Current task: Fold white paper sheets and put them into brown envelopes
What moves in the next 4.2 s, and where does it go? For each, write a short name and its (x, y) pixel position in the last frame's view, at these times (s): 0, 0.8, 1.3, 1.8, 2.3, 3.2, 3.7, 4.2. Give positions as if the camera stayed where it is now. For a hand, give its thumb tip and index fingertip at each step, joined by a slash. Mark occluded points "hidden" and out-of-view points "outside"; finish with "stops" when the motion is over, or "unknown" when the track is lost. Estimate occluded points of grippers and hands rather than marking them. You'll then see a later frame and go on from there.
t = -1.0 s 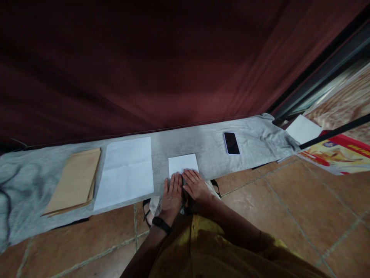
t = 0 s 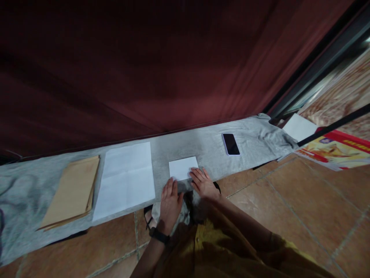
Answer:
left hand: (181, 193)/(177, 180) (176, 180)/(172, 176) (175, 181)/(173, 179) (178, 181)/(173, 177) (171, 177)/(164, 168) (188, 194)/(181, 180) (186, 195)/(179, 181) (183, 198)/(176, 184)
right hand: (192, 185)/(188, 175) (190, 183)/(186, 173) (191, 172)/(185, 168) (188, 176)/(187, 176) (191, 180)/(187, 178) (187, 190)/(180, 179) (189, 185)/(185, 175) (194, 183)/(190, 173)

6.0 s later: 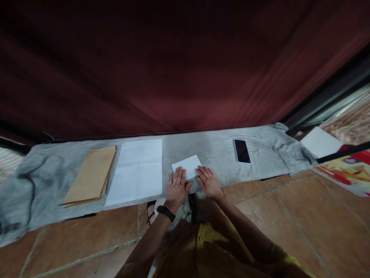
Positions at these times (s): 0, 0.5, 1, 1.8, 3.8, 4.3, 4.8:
left hand: (189, 183)/(186, 170) (184, 185)/(181, 174) stops
right hand: (199, 180)/(195, 171) (200, 177)/(198, 169) (201, 170)/(201, 165) (197, 170)/(198, 169) (196, 173)/(197, 172) (197, 173)/(197, 172) (198, 172)/(199, 167)

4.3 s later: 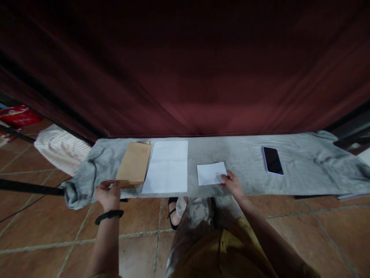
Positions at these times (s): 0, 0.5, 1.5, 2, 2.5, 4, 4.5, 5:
folded white paper: (212, 173) (213, 173) (225, 170) stops
brown envelope: hidden hidden (192, 167) (191, 171) (192, 194) (189, 188) (189, 187) (193, 188)
right hand: (221, 176)/(221, 175) (222, 175)/(222, 171) (202, 185)/(201, 182) (211, 177)/(208, 175) (210, 185)/(207, 186) (212, 187)/(212, 175) (214, 184)/(207, 182) (207, 185)/(204, 183)

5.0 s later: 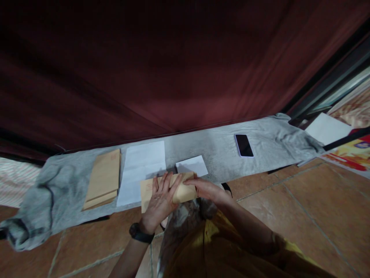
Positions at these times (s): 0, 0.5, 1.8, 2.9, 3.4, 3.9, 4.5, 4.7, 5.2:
folded white paper: (192, 166) (192, 166) (192, 166) (196, 170) (196, 169) (202, 170) (204, 168) (204, 168) hidden
brown envelope: (169, 191) (164, 188) (151, 186) (159, 183) (160, 182) (172, 179) (177, 178) stops
left hand: (175, 198)/(180, 177) (168, 196)/(173, 173) (155, 196)/(157, 171) (166, 197)/(167, 169) (166, 196)/(169, 169) (179, 194)/(182, 166) (184, 193)/(187, 166) stops

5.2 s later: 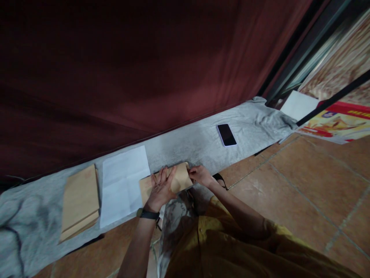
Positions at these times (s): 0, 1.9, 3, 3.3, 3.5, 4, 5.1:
brown envelope: (165, 184) (168, 168) (174, 160) stops
left hand: (174, 195)/(174, 169) (168, 187)/(167, 170) (181, 189)/(185, 176) (181, 191)/(185, 177) (180, 192)/(184, 179) (177, 189)/(182, 180) (174, 182)/(176, 180)

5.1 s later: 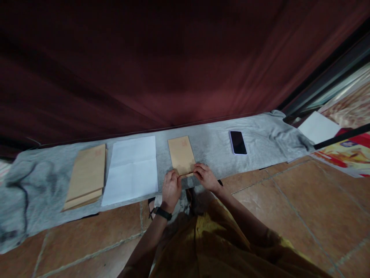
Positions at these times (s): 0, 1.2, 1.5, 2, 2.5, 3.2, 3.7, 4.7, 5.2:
brown envelope: (182, 156) (182, 157) (182, 157) (182, 157) (183, 156) (182, 157) (182, 155) (212, 146) (212, 146)
left hand: (179, 178)/(181, 176) (188, 186)/(191, 176) (192, 189)/(192, 176) (189, 191)/(191, 177) (185, 191)/(184, 177) (178, 178)/(175, 172) (181, 173)/(178, 171) (187, 180)/(187, 177) (187, 184)/(187, 181)
right hand: (195, 174)/(193, 174) (195, 172)/(194, 173) (194, 172)/(194, 173) (192, 180)/(187, 174) (190, 188)/(187, 176) (194, 185)/(191, 174) (193, 184)/(190, 172) (212, 158)/(215, 162) (213, 162)/(216, 164)

